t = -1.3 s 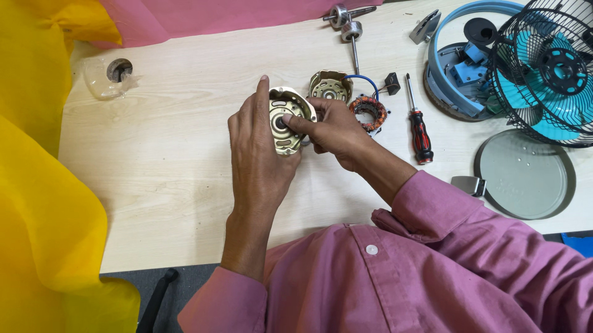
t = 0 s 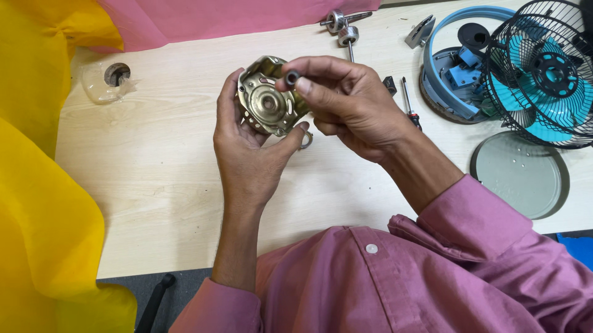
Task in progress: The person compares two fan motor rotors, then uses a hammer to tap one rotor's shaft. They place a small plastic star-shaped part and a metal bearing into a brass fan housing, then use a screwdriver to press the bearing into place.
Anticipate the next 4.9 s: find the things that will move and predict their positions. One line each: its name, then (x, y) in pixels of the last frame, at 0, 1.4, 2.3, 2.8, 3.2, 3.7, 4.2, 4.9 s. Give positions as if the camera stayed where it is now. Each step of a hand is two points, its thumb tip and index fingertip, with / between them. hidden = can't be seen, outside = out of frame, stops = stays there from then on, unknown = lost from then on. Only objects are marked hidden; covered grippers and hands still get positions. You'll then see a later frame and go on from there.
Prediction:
brass motor housing: (271, 98) (320, 68) (356, 43) (363, 37) (295, 93) (282, 112) (252, 139) (255, 157)
small dark metal bushing: (292, 79) (309, 65) (320, 38) (327, 23) (297, 99) (296, 115) (271, 138) (263, 157)
left hand: (302, 125)/(241, 70) (318, 111)/(254, 41) (335, 98)/(328, 53) (346, 102)/(347, 55) (293, 114)/(284, 93) (273, 122)/(283, 116) (251, 146)/(258, 142) (247, 161)/(251, 163)
right hand: (303, 88)/(289, 73) (314, 80)/(314, 56) (331, 64)/(333, 56) (346, 61)/(345, 52) (304, 104)/(305, 92) (300, 119)/(300, 108) (296, 112)/(301, 108) (332, 142)/(313, 130)

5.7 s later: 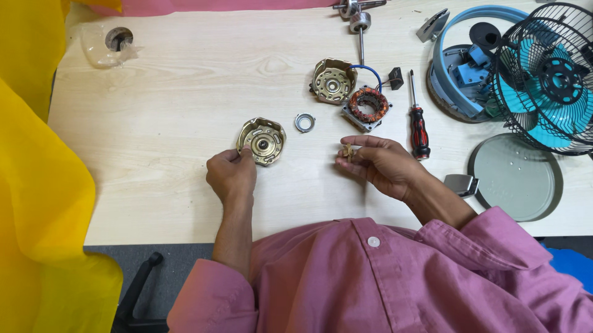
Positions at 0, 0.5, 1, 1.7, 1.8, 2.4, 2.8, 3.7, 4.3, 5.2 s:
silver bearing retainer ring: (304, 122) (304, 122) (314, 126) (275, 107) (266, 107) (210, 127) (215, 138) (229, 143) (220, 141) (218, 133)
beige plastic star-shaped part: (347, 152) (351, 150) (372, 145) (357, 150) stops
small black toothed spring clip: (311, 88) (311, 88) (311, 88) (311, 88) (311, 88) (308, 88) (304, 92) (303, 96) (304, 100) (292, 108)
brass motor housing: (333, 81) (333, 81) (333, 81) (334, 84) (338, 77) (354, 66) stops
left hand: (247, 149)/(243, 155) (305, 132)/(286, 106) (319, 138)/(311, 116) (289, 114)/(269, 101) (279, 114)/(259, 101) (220, 124)/(215, 133) (224, 135)/(222, 145) (225, 133)/(231, 142) (208, 137)/(225, 138) (206, 128)/(221, 128)
right hand: (353, 153)/(342, 143) (350, 157)/(348, 157) (364, 156)/(367, 150) (321, 109)/(330, 96) (327, 97)/(333, 93) (305, 97)/(315, 85) (305, 98)/(313, 96) (302, 103)/(311, 94) (303, 111)/(313, 97) (300, 104)/(296, 102)

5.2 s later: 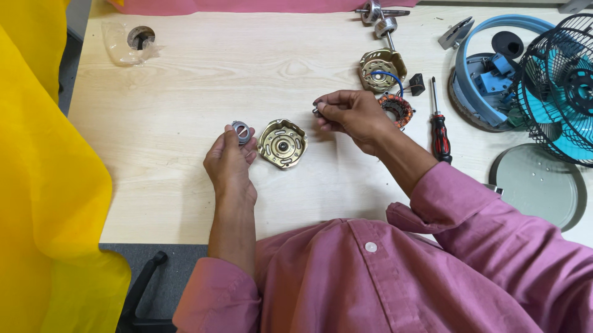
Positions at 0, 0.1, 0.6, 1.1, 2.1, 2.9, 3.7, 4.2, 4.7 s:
silver bearing retainer ring: (241, 132) (238, 131) (239, 141) (239, 143) (234, 146) (246, 154) (252, 155) (256, 155) (257, 155)
small black toothed spring clip: (317, 111) (314, 113) (281, 137) (282, 138) (284, 144) (287, 147) stops
left hand: (230, 127)/(242, 127) (228, 128)/(241, 128) (227, 135)/(241, 136) (226, 139)/(241, 140) (218, 144)/(237, 143) (265, 145)/(252, 150) (268, 148)/(261, 154) (279, 153)/(259, 155) (279, 152)/(259, 154)
right hand: (323, 108)/(320, 105) (323, 110)/(317, 105) (287, 140)/(280, 126) (287, 141)/(283, 130) (289, 146)/(285, 136) (288, 161)/(297, 145) (289, 155)/(296, 152) (290, 142)/(290, 137) (289, 154)/(286, 143)

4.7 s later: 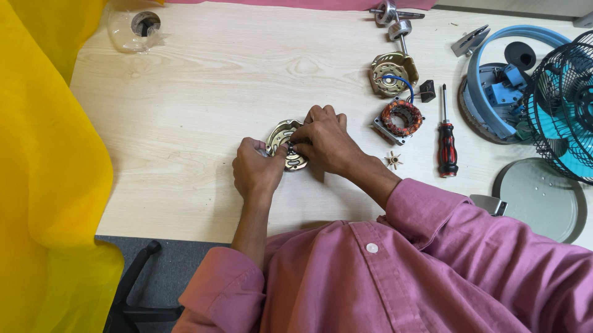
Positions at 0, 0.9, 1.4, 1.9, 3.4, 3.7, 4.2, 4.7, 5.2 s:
silver bearing retainer ring: (263, 152) (264, 153) (260, 152) (264, 153) (266, 152) (266, 148) (266, 141) (266, 134) (291, 135)
left hand: (286, 149)/(265, 151) (284, 149)/(266, 152) (278, 135)/(267, 152) (287, 149)/(267, 151) (290, 148)/(268, 152) (294, 149)/(268, 152) (293, 148)/(267, 153) (249, 117)/(272, 123) (253, 105)/(287, 130)
right hand: (296, 152)/(293, 141) (297, 156)/(295, 142) (300, 147)/(302, 141) (301, 156)/(298, 148) (302, 144)/(303, 140) (302, 149)/(304, 143) (301, 148)/(301, 141) (301, 126)/(303, 109) (296, 150)/(289, 123)

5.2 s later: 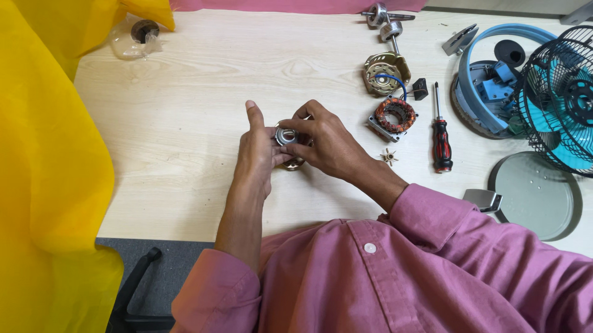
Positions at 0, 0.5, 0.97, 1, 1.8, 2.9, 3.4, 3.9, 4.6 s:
silver bearing retainer ring: (285, 136) (293, 140) (294, 143) (293, 143) (292, 147) stops
left hand: (247, 107)/(282, 131) (246, 137)/(258, 145) (253, 137)/(258, 144) (256, 138)/(258, 144) (278, 150)/(266, 147) (284, 152)/(268, 152) stops
right hand: (291, 151)/(283, 125) (295, 156)/(290, 132) (299, 158)/(288, 138) (300, 158)/(288, 138) (301, 161)/(288, 144) (302, 140)/(306, 124) (298, 149)/(305, 128) (300, 144)/(306, 131) (295, 148)/(307, 128)

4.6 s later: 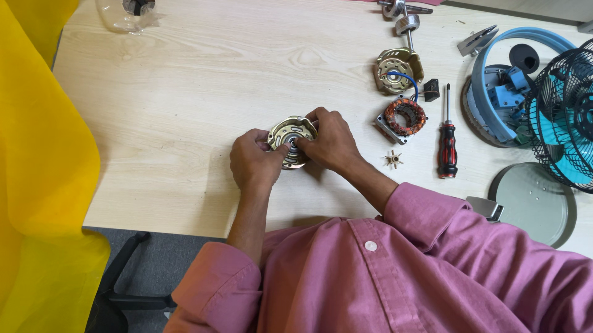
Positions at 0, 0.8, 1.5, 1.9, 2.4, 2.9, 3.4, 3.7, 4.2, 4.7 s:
left hand: (288, 147)/(272, 142) (287, 148)/(272, 142) (286, 152)/(272, 127) (288, 147)/(275, 120) (285, 145)/(278, 119) (279, 140)/(275, 129) (281, 143)/(276, 129) (281, 144)/(275, 128) (287, 139)/(270, 118) (260, 134)/(257, 135)
right hand: (297, 142)/(311, 121) (307, 137)/(307, 125) (312, 129)/(315, 125) (291, 133)/(316, 117) (291, 137)/(315, 120) (288, 141)/(314, 117) (287, 142)/(313, 117) (288, 141)/(314, 116) (297, 137)/(326, 135) (316, 119)/(327, 135)

